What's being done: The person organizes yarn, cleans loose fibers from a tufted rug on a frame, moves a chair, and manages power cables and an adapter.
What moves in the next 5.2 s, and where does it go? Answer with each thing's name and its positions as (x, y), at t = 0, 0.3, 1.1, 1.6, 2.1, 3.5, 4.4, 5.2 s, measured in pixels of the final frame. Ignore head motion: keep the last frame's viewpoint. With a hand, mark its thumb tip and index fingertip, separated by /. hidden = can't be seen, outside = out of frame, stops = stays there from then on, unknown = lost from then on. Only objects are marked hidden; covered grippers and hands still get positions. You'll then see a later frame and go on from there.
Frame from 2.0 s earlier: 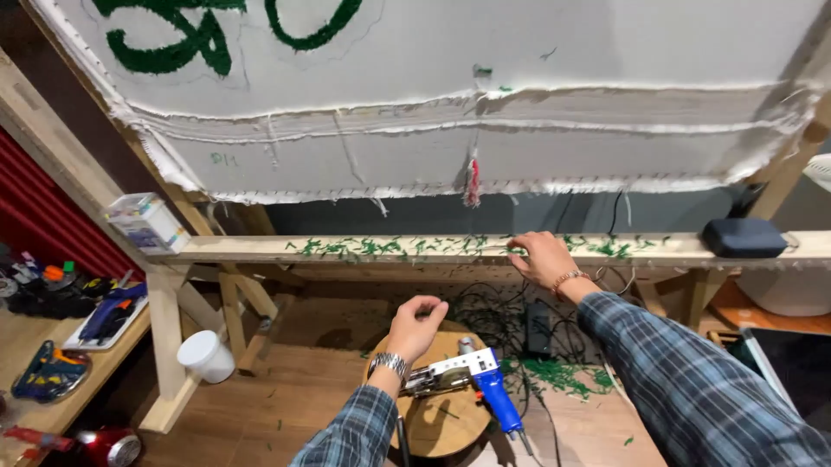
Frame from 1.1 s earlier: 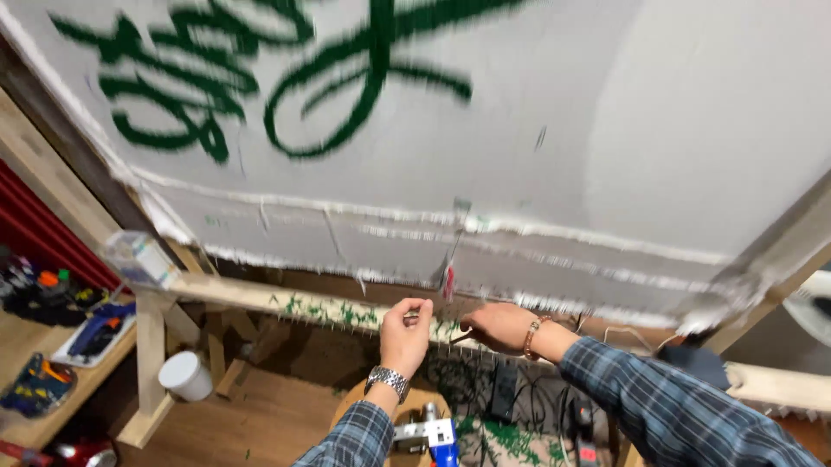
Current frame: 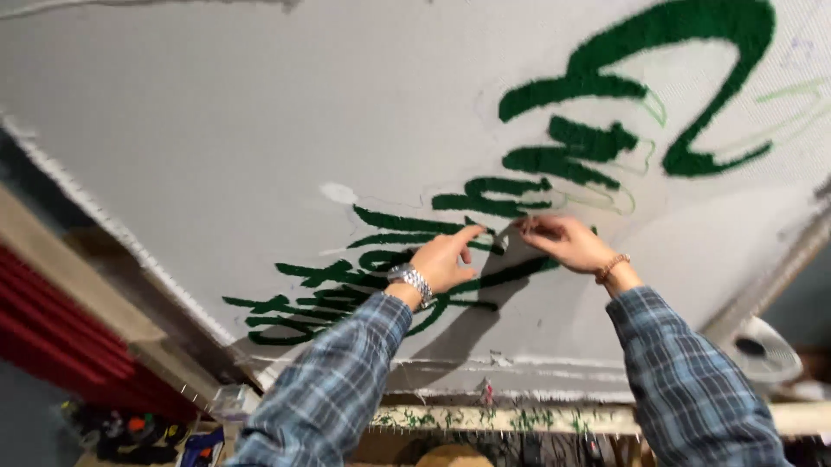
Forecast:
metal tweezers: (526, 224) (556, 224) (513, 253) (497, 249) (499, 249) (501, 249) (499, 250) (504, 255)
left hand: (475, 274)/(483, 230) (476, 259)/(496, 219) (494, 247)/(504, 218) (487, 242)/(502, 216) (489, 242)/(502, 215) (492, 226)/(501, 219) (489, 226)/(501, 219) (491, 241)/(503, 220)
right hand: (518, 237)/(517, 233) (541, 236)/(539, 228) (506, 254)/(509, 246) (488, 247)/(492, 241) (491, 246)/(490, 242) (490, 244)/(491, 240) (490, 245)/(490, 241) (496, 250)/(495, 245)

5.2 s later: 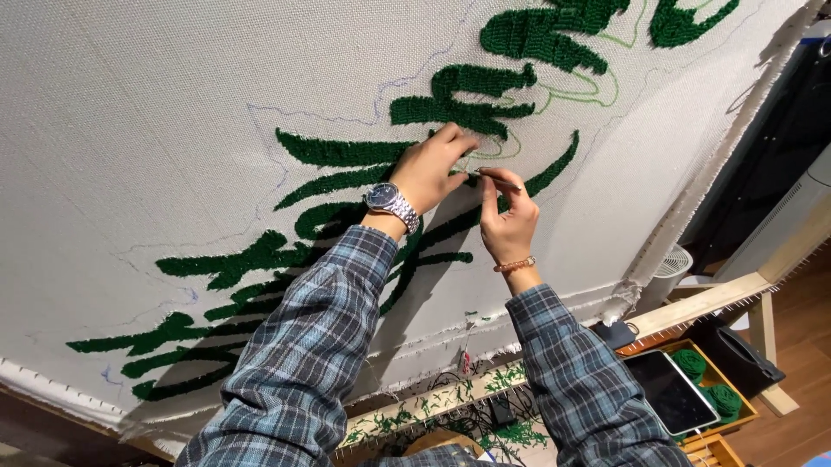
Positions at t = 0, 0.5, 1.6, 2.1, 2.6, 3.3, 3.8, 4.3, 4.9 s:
metal tweezers: (497, 179) hidden (495, 180) (486, 180) (498, 182) (513, 181) (517, 176) (491, 172) (487, 166)
left hand: (467, 175)/(477, 145) (461, 190)/(477, 140) (464, 180)/(477, 142) (460, 180)/(476, 142) (461, 183)/(476, 143) (461, 186)/(478, 142) (454, 193)/(480, 144) (449, 188)/(483, 135) (444, 195)/(481, 141)
right hand: (486, 176)/(484, 170) (512, 183)/(505, 187) (482, 174)/(480, 166) (475, 174)/(470, 168) (482, 176)/(482, 164) (496, 171)/(495, 162) (510, 168)/(489, 185) (462, 180)/(481, 199) (457, 181)/(482, 191)

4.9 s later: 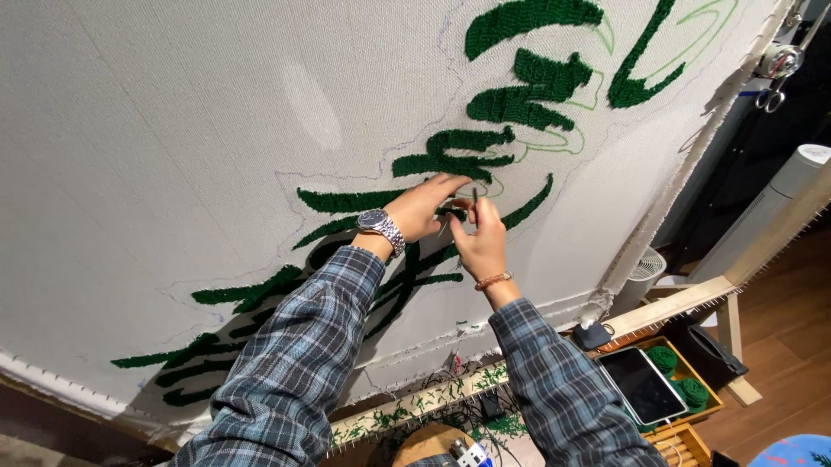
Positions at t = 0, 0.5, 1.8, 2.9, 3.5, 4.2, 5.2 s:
metal tweezers: (474, 201) (509, 207) (632, 381) (802, 63) hidden hidden hidden
metal scissors: (771, 96) (771, 96) (771, 96) (771, 96) (771, 96) (772, 78) outside
left hand: (437, 224)/(468, 179) (440, 232)/(465, 180) outside (637, 274)/(627, 280) (626, 286)/(615, 290) (635, 298)/(620, 301) outside
right hand: (447, 213)/(469, 223) (475, 215)/(501, 230) (634, 364)/(622, 372) (799, 67)/(800, 59) (799, 67)/(796, 51) (751, 98)/(755, 110) outside

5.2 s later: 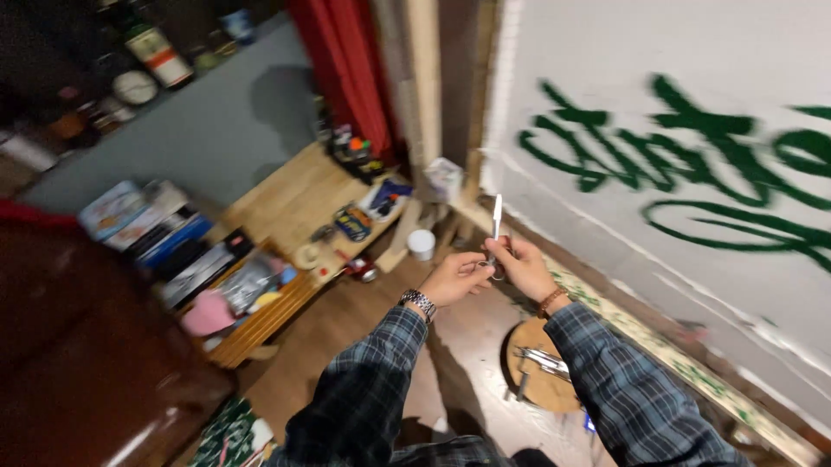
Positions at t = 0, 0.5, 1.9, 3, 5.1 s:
metal scissors: (496, 233) (351, 232) (353, 241) hidden hidden
left hand: (491, 271)/(485, 256) (353, 240)/(353, 239) (360, 249)/(359, 247) (224, 398)/(228, 397) outside
right hand: (485, 244)/(487, 256) (374, 204)/(376, 210) (360, 236)/(360, 232) (187, 277)/(192, 274) outside

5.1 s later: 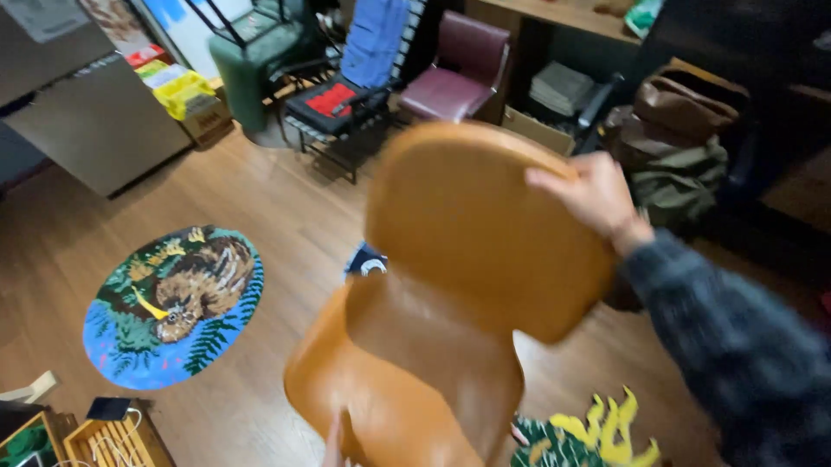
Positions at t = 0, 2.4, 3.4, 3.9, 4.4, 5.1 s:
tan leather chair: (441, 305) (534, 73) (530, 88) (530, 88) hidden hidden
left hand: (334, 398)/(353, 405) (466, 156)/(472, 166) (444, 178)/(454, 188) (410, 217)/(403, 230) (361, 364)/(353, 372) outside
right hand: (529, 179)/(558, 198) (577, 20)/(584, 28) (491, 38)/(492, 36) (396, 104)/(396, 105) (307, 196)/(310, 196) (32, 450)/(21, 451)

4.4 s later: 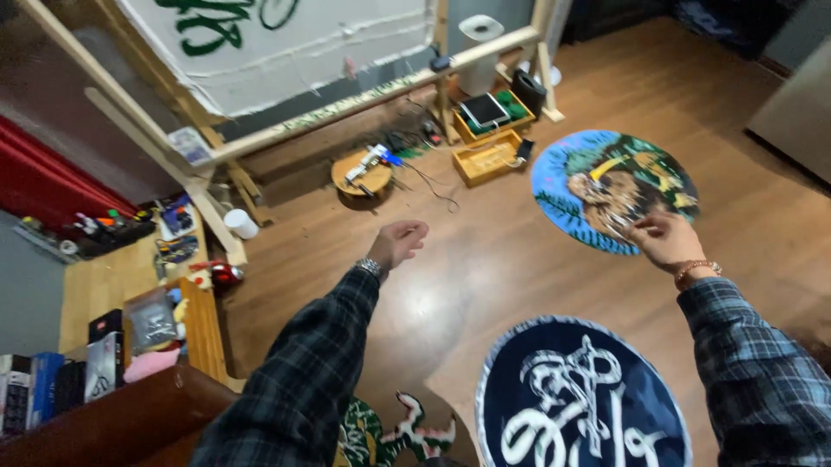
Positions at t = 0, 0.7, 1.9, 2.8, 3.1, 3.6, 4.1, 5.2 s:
left hand: (426, 228)/(428, 228) (352, 111)/(354, 122) (391, 56)/(402, 70) (431, 126)/(429, 131) (436, 141)/(432, 139) (437, 144)/(432, 143) stops
right hand: (620, 225)/(629, 236) (461, 85)/(464, 83) (455, 81)/(460, 85) (443, 137)/(446, 141) (434, 139)/(436, 139) (432, 137)/(436, 140) stops

